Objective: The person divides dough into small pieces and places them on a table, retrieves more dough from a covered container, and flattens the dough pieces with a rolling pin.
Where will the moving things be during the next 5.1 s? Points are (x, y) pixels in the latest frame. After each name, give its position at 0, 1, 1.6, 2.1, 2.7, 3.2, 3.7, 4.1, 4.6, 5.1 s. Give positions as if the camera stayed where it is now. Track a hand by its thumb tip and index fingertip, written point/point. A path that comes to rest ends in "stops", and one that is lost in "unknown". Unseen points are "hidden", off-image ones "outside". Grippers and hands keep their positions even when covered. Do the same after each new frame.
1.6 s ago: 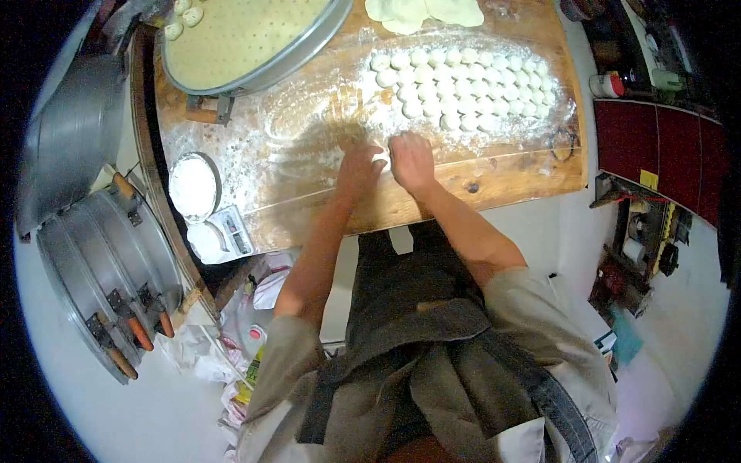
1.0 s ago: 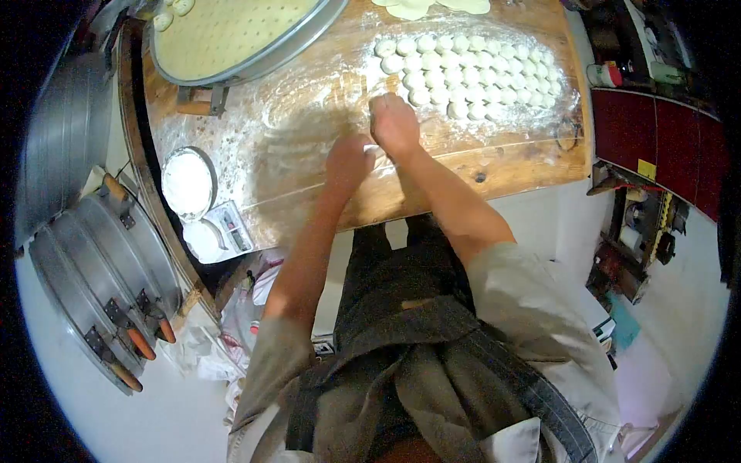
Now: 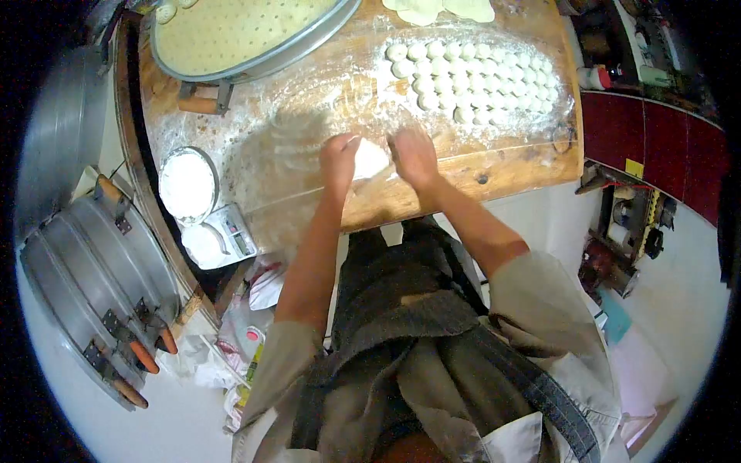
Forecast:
wooden rolling pin: (394, 169) (377, 147) hidden hidden (399, 166) (404, 163) (385, 145) (381, 142) (381, 157) (385, 167)
white dough piece: (368, 159) (355, 143) (535, 17) stops
white dough piece: (397, 52) (397, 52) (397, 52) (373, 71) (336, 128) (354, 135) (372, 141) (369, 146) (361, 151) (359, 154)
left hand: (360, 143)/(359, 136) (348, 156)/(341, 142) (491, 43)/(485, 37) (385, 79)/(389, 52) (350, 134)/(339, 117) (375, 110)/(362, 81) (374, 145)/(372, 137) (362, 146)/(363, 143) (355, 142)/(354, 137) (349, 138)/(351, 136)
right hand: (396, 139)/(394, 136) (380, 119)/(381, 119) (396, 158)/(393, 146) (392, 160)/(388, 146) (392, 164)/(391, 150) (399, 155)/(398, 151) (382, 111)/(381, 107) (380, 114)/(378, 112) (386, 134)/(386, 133) (392, 147)/(391, 145)

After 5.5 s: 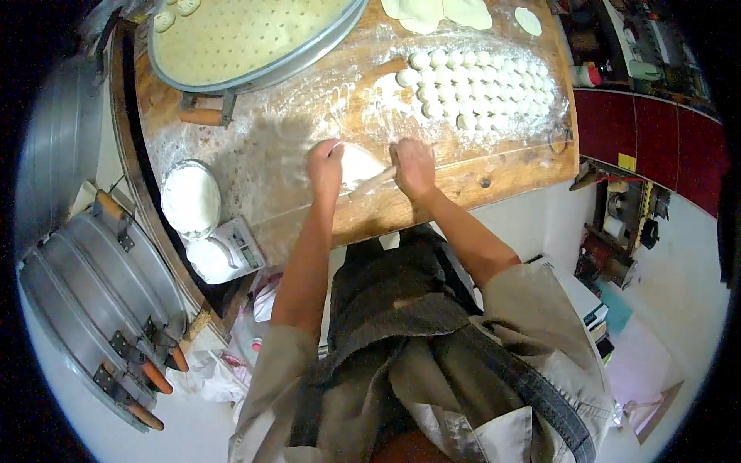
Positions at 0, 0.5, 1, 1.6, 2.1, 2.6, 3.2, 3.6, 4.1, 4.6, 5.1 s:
wooden rolling pin: (390, 172) (401, 172) hidden hidden (399, 173) (382, 137) (389, 175) (386, 171) (379, 165) (391, 168) hidden
white dough piece: (358, 163) (384, 130) (525, 24) stops
white dough piece: (406, 78) (406, 78) (406, 78) (398, 85) (386, 115) (375, 145) (360, 162) (357, 157) (350, 161) (388, 122) (505, 6)
left hand: (345, 147)/(342, 141) (400, 122)/(396, 114) (420, 103)/(412, 93) (408, 91)/(405, 68) (396, 116)/(383, 85) (374, 147)/(375, 135) (352, 156)/(351, 150) (345, 144)/(342, 141) (336, 157)/(336, 148) (406, 103)/(402, 99) (404, 58)/(398, 37)
right hand: (397, 147)/(397, 149) (402, 162)/(401, 158) (394, 162)/(394, 157) (396, 156)/(399, 141) (401, 158)/(398, 156) (383, 113)/(387, 112) (395, 153)/(397, 154) (394, 153)/(393, 155) (386, 140)/(387, 140) (395, 154)/(390, 152) (387, 161)/(384, 148)

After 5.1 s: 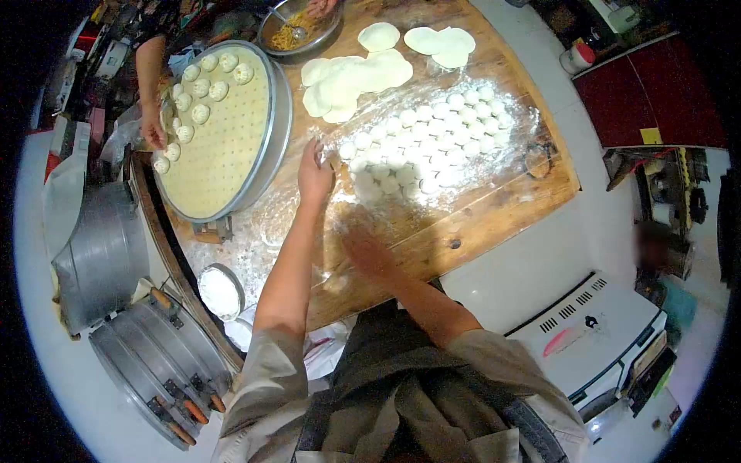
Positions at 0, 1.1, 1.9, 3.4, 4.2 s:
wooden rolling pin: hidden hidden (332, 258) (322, 232) hidden
white dough piece: hidden hidden (333, 250) (322, 224) (446, 53)
left hand: (327, 158)/(318, 140) (329, 224)/(322, 212) (317, 250)/(317, 243) (306, 245)/(302, 235) (377, 208)/(366, 183)
right hand: (351, 248)/(348, 236) (357, 251)/(357, 249) (327, 230)/(327, 227) (320, 214)/(320, 214) (355, 240)/(351, 228)

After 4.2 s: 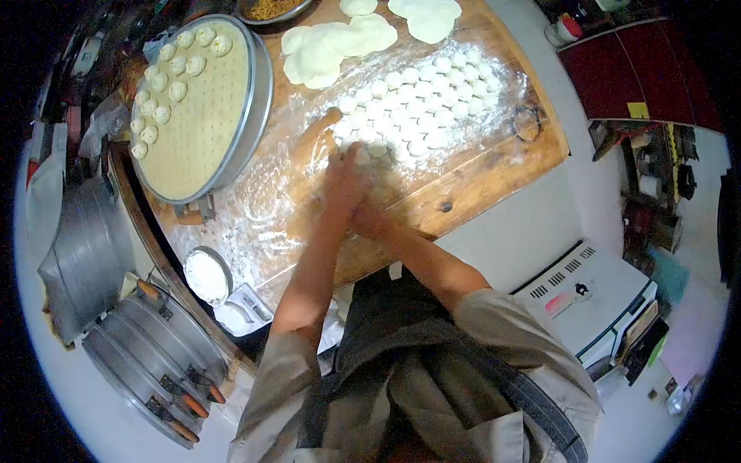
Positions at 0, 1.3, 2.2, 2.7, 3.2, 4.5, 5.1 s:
wooden rolling pin: hidden (332, 196) (331, 205) (334, 214) (341, 222) hidden hidden
white dough piece: (361, 156) (341, 199) (344, 209) (335, 203) (318, 217) (398, 11) (398, 11)
left hand: (365, 172)/(352, 148) (336, 201)/(331, 194) (320, 196)/(318, 189) (312, 206)/(312, 201) (296, 217)/(294, 213) (335, 192)/(319, 175) (333, 208)/(329, 199)
right hand: (342, 208)/(338, 196) (325, 173)/(325, 173) (320, 176)/(319, 172) (331, 189)/(330, 186) (342, 202)/(340, 202) (348, 208)/(344, 194) (339, 187)/(337, 183)

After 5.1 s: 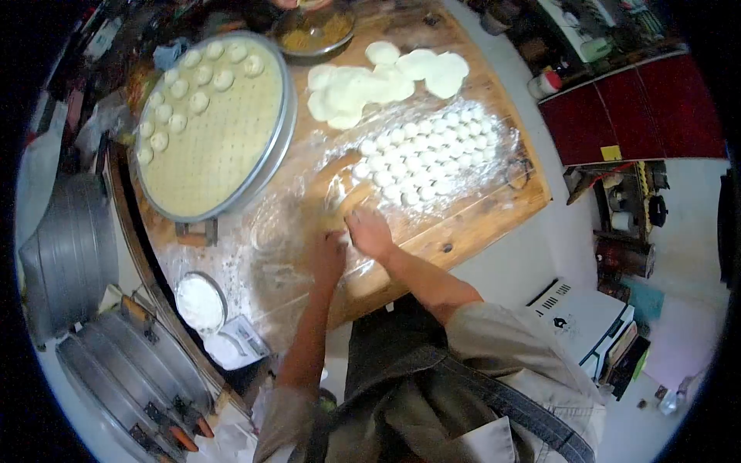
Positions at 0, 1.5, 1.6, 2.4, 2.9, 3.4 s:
wooden rolling pin: hidden (345, 247) (349, 259) (361, 258) hidden hidden
white dough piece: (345, 237) (335, 239) (333, 249) (347, 217) (446, 69) (446, 69)
white dough piece: hidden (362, 169) (362, 169) (362, 169) (362, 169) (340, 208)
left hand: (346, 244)/(341, 235) (319, 238)/(319, 232) (315, 246)/(315, 240) (342, 218)/(343, 201) (348, 194)/(333, 175) (344, 215)/(338, 197)
right hand: (354, 224)/(352, 221) (348, 229)/(348, 227) (352, 237)/(352, 236) (360, 248)/(361, 246) (355, 256)/(352, 247) (354, 246)/(351, 236)

